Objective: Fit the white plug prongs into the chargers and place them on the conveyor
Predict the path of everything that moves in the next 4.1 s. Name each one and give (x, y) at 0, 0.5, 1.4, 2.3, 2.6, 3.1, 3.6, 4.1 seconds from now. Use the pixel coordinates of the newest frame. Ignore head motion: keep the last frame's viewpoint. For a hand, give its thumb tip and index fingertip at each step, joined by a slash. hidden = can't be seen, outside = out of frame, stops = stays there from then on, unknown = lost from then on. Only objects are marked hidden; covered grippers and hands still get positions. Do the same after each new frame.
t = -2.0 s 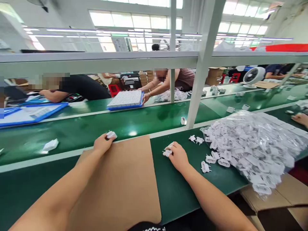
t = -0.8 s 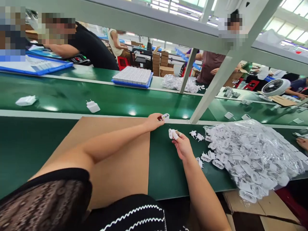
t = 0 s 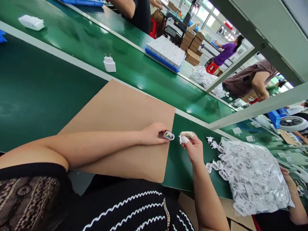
white charger body: (169, 135) (166, 134) (168, 134) (168, 136) (168, 136) (169, 136) (164, 130) (152, 86)
white plug prong cap: (184, 138) (173, 136) (170, 136) (170, 137) (170, 137) (170, 135) (164, 128) (153, 84)
left hand: (170, 140)/(170, 137) (170, 140)/(167, 137) (171, 141)/(168, 137) (169, 140)/(170, 138) (169, 140)/(168, 138) (169, 141)/(170, 137) (170, 135)/(169, 130) (158, 91)/(156, 87)
right hand: (181, 137)/(181, 132) (176, 138)/(170, 132) (176, 139)/(170, 136) (174, 140)/(170, 137) (175, 139)/(171, 138) (168, 141)/(171, 128) (207, 168)/(206, 158) (185, 139)/(185, 133)

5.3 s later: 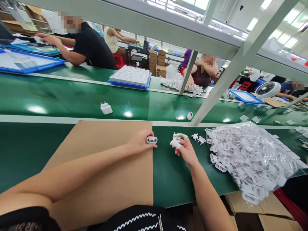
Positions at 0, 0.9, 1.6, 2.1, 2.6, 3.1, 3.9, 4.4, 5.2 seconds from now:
white charger body: (152, 139) (128, 149) (124, 148) (128, 149) (122, 148) (117, 149) (121, 139) (111, 104) (50, 105)
white charger body: (190, 116) (190, 116) (190, 116) (190, 116) (190, 116) (190, 116) (190, 116) (190, 116) (155, 139)
white plug prong cap: (176, 142) (113, 149) (123, 146) (129, 148) (123, 147) (111, 149) (116, 137) (111, 102) (46, 101)
white plug prong cap: hidden (176, 135) (176, 135) (176, 135) (176, 135) (176, 135) (176, 135) (172, 138) (164, 143)
left hand: (157, 145)/(152, 139) (147, 152)/(146, 150) (148, 153)/(146, 152) (148, 154)/(146, 153) (147, 153)/(146, 152) (146, 153)/(144, 153) (146, 140)/(147, 135) (124, 108)/(116, 100) (148, 146)/(153, 142)
right hand: (173, 143)/(175, 136) (151, 147)/(149, 142) (153, 149)/(145, 151) (155, 149)/(150, 153) (154, 148)/(149, 150) (152, 146)/(147, 145) (164, 138)/(166, 131) (171, 137)/(172, 135) (162, 142)/(164, 139)

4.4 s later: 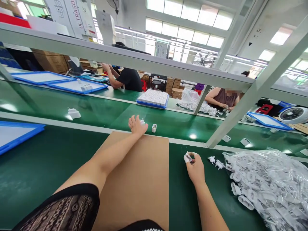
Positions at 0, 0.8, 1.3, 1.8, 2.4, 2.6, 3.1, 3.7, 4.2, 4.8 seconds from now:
white charger body: (142, 123) (107, 121) stops
white charger body: (154, 128) (166, 161) (151, 162) (141, 160) (152, 162) (160, 153) (150, 127) (105, 122) stops
white charger body: hidden (196, 135) (196, 135) (196, 135) (196, 135) (196, 135) (196, 135) (189, 133) (183, 149) (158, 163)
white plug prong cap: (142, 121) (106, 118) stops
white plug prong cap: (187, 158) (181, 162) (165, 160) (148, 160) (155, 161) (161, 151) (150, 125) (104, 119) stops
white plug prong cap: hidden hidden hidden hidden (211, 160) (211, 160) (208, 159) (200, 162) (197, 163) (167, 163)
left hand: (146, 125)/(141, 118) (166, 163)/(170, 159) (166, 170)/(165, 164) (165, 169)/(163, 167) (165, 170)/(164, 168) (164, 159)/(164, 152) (151, 126)/(143, 120) (185, 137)/(186, 130) (178, 152)/(176, 148) (166, 168)/(165, 165)
right hand: (186, 157)/(187, 155) (178, 161)/(179, 158) (173, 159)/(174, 155) (165, 163)/(160, 158) (165, 165)/(163, 155) (190, 158)/(192, 149) (210, 164)/(208, 154) (200, 163)/(198, 156) (197, 163)/(194, 160) (171, 163)/(166, 158)

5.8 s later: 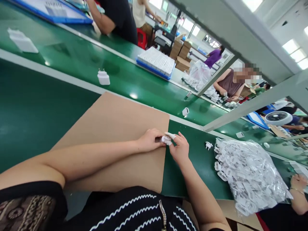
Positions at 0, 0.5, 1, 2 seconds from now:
white charger body: (165, 139) (156, 99) (149, 95) (149, 95)
white charger body: (185, 112) (185, 112) (179, 109) (166, 140)
white plug prong cap: (167, 139) (156, 96) (150, 91) (150, 91)
white plug prong cap: (208, 146) (204, 145) (199, 140) (177, 141)
left hand: (167, 146)/(165, 142) (158, 101)/(156, 99) (178, 113)/(173, 105) (167, 144)/(166, 141)
right hand: (169, 142)/(165, 137) (203, 145)/(203, 141) (198, 140)/(196, 137) (176, 139)/(175, 137)

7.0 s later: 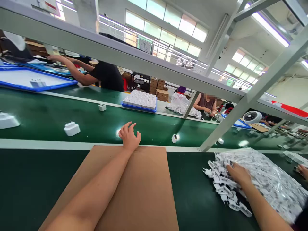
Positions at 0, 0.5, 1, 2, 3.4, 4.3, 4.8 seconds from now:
white charger body: (175, 138) (175, 138) (175, 138) (179, 177) (159, 183) (165, 180) (145, 138)
white plug prong cap: hidden (196, 157) (196, 157) (182, 161) (167, 178) (165, 176) (144, 136)
left hand: (137, 132)/(136, 125) (136, 134)/(133, 128) (149, 138)/(147, 132) (163, 170)/(163, 164) (168, 184)/(166, 182) (168, 181)/(166, 174) (146, 138)/(138, 131)
right hand: (230, 163)/(232, 166) (227, 172)/(227, 168) (228, 173)/(228, 170) (185, 167)/(184, 163) (171, 178)/(166, 176) (179, 171)/(178, 163) (187, 169)/(184, 162)

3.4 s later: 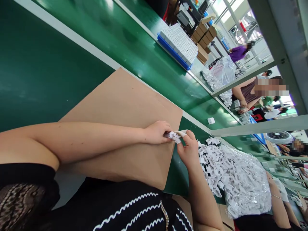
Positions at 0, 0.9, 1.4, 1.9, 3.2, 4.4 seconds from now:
white charger body: (171, 135) (179, 137) (173, 89) (168, 88) (168, 88) hidden
white charger body: (211, 121) (211, 121) (211, 121) (204, 115) (170, 137) hidden
white plug prong cap: (176, 137) (177, 134) (172, 86) (169, 84) (169, 84) hidden
white plug prong cap: hidden hidden (193, 140) (196, 138) (174, 139) hidden
left hand: (173, 141)/(171, 138) (175, 138)/(174, 132) (170, 90)/(165, 78) (201, 115)/(202, 110) (171, 141)/(170, 137) unknown
right hand: (179, 138)/(175, 134) (187, 138)/(189, 131) (193, 141)/(194, 134) (201, 139)/(198, 135) (176, 138)/(173, 132) (189, 177)/(209, 176)

